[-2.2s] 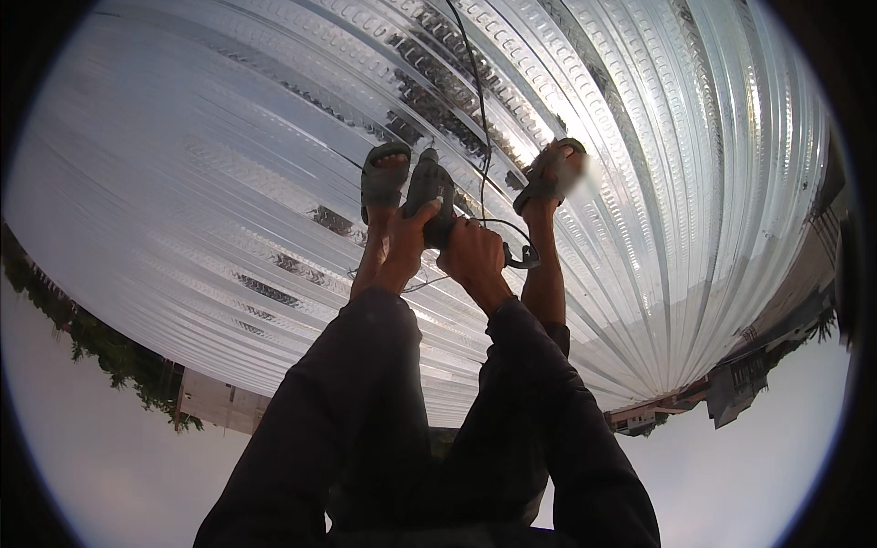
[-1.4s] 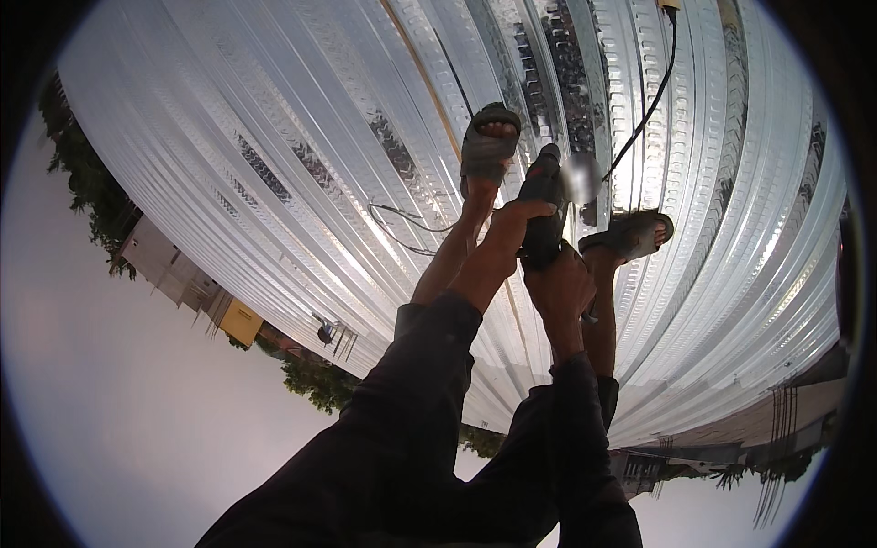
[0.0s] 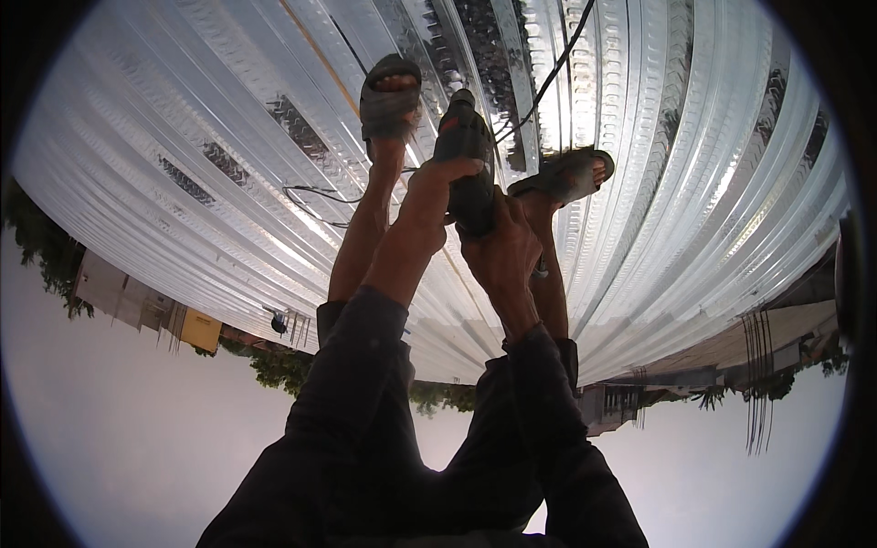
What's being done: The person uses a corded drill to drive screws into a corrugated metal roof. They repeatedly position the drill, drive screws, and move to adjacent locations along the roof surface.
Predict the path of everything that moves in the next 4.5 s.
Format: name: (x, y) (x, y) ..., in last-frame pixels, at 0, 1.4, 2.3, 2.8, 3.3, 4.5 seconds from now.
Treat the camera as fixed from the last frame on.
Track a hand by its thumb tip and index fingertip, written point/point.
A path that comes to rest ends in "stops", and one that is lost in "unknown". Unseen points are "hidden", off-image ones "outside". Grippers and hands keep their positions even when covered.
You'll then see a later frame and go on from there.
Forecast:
left hand: (473, 162)/(476, 164) (474, 176)/(465, 167) (482, 178)/(475, 166) (481, 177)/(475, 166) (482, 175)/(473, 166) (477, 170)/(470, 163)
right hand: (466, 224)/(497, 182) (462, 228)/(495, 192) (476, 233)/(491, 225) (478, 231)/(491, 224) (478, 225)/(502, 190) (474, 228)/(496, 216)

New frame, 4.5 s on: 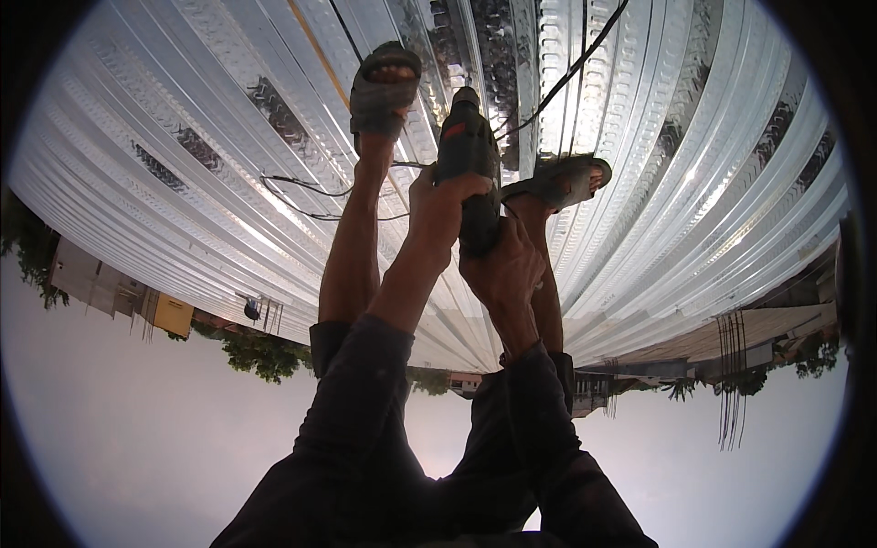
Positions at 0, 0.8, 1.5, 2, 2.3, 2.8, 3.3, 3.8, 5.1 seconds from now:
left hand: (483, 181)/(473, 170) (478, 174)/(439, 161) (462, 177)/(455, 167) (474, 174)/(466, 167) (474, 173)/(468, 168) (478, 165)/(466, 164) (478, 155)/(465, 159) (480, 142)/(458, 150) (483, 150)/(467, 157)
right hand: (471, 238)/(495, 226) (459, 238)/(490, 234) (464, 241)/(498, 209) (472, 240)/(489, 229) (470, 238)/(487, 237) (476, 237)/(496, 231) (480, 237)/(496, 225) (483, 229)/(497, 219) (487, 229)/(501, 218)

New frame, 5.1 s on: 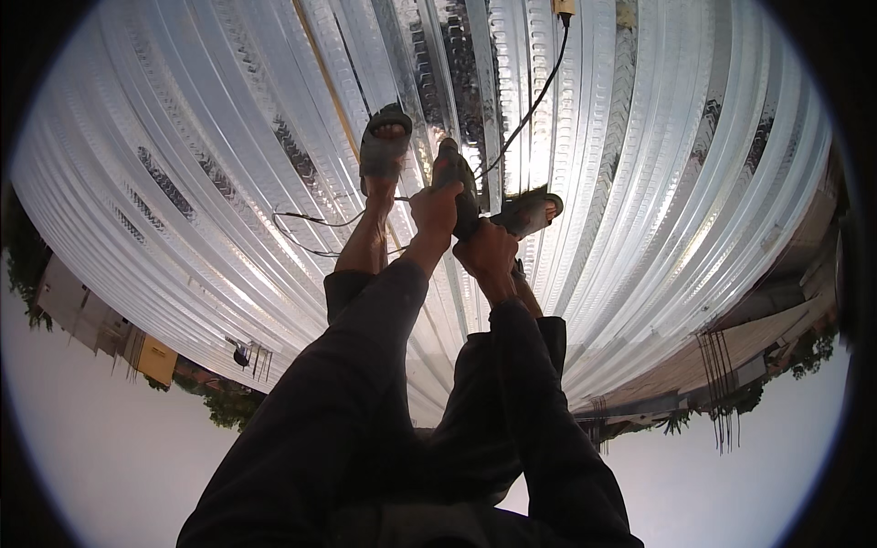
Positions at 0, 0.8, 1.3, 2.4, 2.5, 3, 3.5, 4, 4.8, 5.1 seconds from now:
left hand: (460, 184)/(448, 192) (474, 183)/(454, 191) (466, 185)/(450, 195) (466, 183)/(449, 195) (459, 186)/(446, 195) (455, 179)/(444, 185) (462, 188)/(447, 193) (464, 200)/(455, 195) (468, 208)/(436, 200) (459, 191)/(432, 200)
right hand: (465, 242)/(475, 235) (475, 241)/(483, 235) (465, 242)/(473, 238) (477, 245)/(485, 238) (472, 249)/(480, 241) (463, 239)/(472, 234) (460, 236)/(478, 213) (455, 245)/(478, 219) (449, 245)/(468, 239) (454, 243)/(471, 240)

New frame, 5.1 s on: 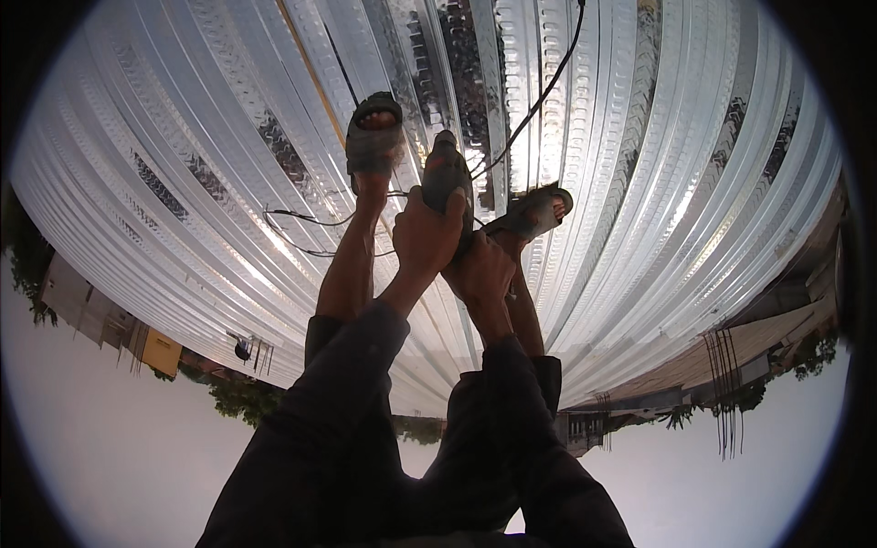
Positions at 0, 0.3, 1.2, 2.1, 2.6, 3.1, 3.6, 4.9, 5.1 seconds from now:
black corded drill: (448, 185) (451, 185) (455, 180) (455, 179) (454, 172) (456, 174) (456, 198) (369, 440) (419, 421)
left hand: (458, 194)/(427, 202) (454, 191)/(434, 203) (467, 183)/(440, 193) (472, 180)/(441, 189) (464, 172)/(433, 186) (475, 181)/(440, 182) (459, 204)/(438, 212) (255, 337)/(253, 322) (192, 321)/(168, 312)
right hand: (452, 251)/(471, 247) (457, 253)/(475, 247) (463, 247)/(481, 241) (459, 239)/(479, 239) (457, 240)/(473, 234) (455, 235)/(476, 235) (471, 261)/(479, 253) (388, 469)/(410, 454) (426, 451)/(449, 431)

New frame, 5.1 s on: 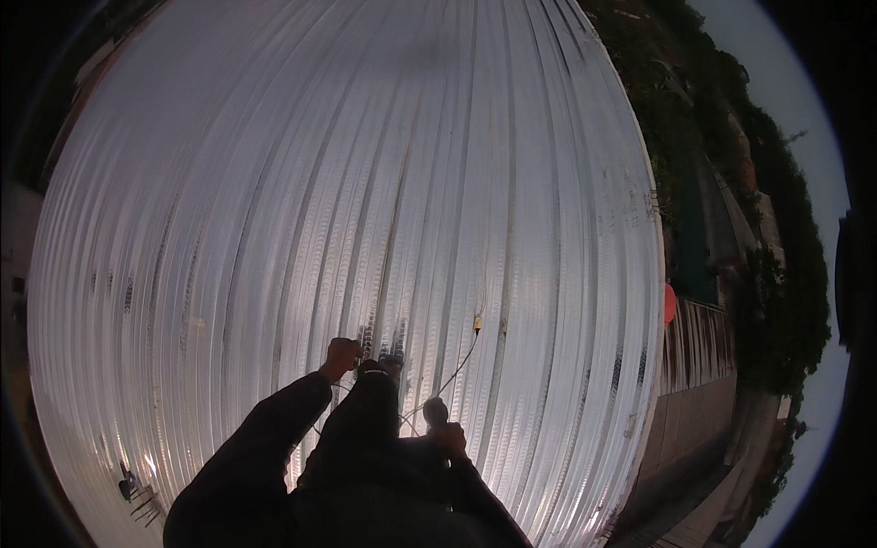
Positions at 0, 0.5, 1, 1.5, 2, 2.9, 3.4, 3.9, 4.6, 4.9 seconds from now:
black corded drill: (436, 415) (452, 441) (461, 447) (384, 464) (255, 437) (183, 450) (152, 422) (101, 423) (84, 432) (71, 430)
left hand: (360, 366)/(356, 356) (311, 448)/(302, 443) (309, 496)/(302, 494) (236, 472)/(241, 472) (205, 542)/(209, 539) (183, 540)/(187, 537) (143, 480)/(146, 480) (117, 419)/(130, 421) (74, 404)/(76, 403) (47, 396)/(50, 396)
right hand: (436, 432)/(440, 433) (454, 450)/(460, 456) (459, 461)/(460, 453) (382, 464)/(384, 464) (256, 435)/(259, 434) (183, 453)/(191, 454) (157, 427)/(159, 428) (108, 444)/(110, 439) (92, 462)/(93, 450) (96, 463)/(93, 450)

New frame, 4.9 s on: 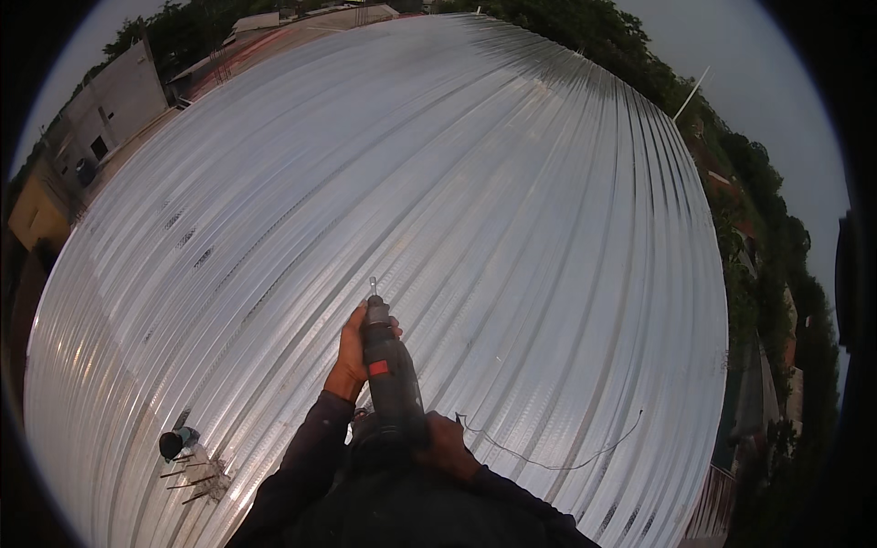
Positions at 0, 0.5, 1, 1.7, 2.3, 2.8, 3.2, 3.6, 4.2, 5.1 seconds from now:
black corded drill: (392, 381) (423, 410) (415, 403) (383, 379) (389, 385) (390, 441) (420, 451) (422, 448) (431, 419) (547, 476)
small metal screws: hidden hidden hidden hidden hidden hidden hidden (325, 396) (383, 329) (559, 366)
left hand: (362, 302)/(384, 309) (383, 339)/(405, 342) (363, 341)/(377, 353) (371, 293)/(387, 310) (371, 304)/(383, 319) (369, 397)/(377, 409) (335, 409)/(330, 407) (331, 398)/(330, 395) (373, 328)/(383, 324) (556, 364)/(562, 356)
right hand: (412, 446)/(421, 425) (455, 463)/(461, 422) (443, 445)/(462, 416) (390, 441)/(410, 414) (405, 436)/(423, 402) (401, 469)/(414, 445) (421, 471)/(428, 465) (417, 461)/(425, 462) (423, 454)/(431, 453) (520, 517)/(528, 512)

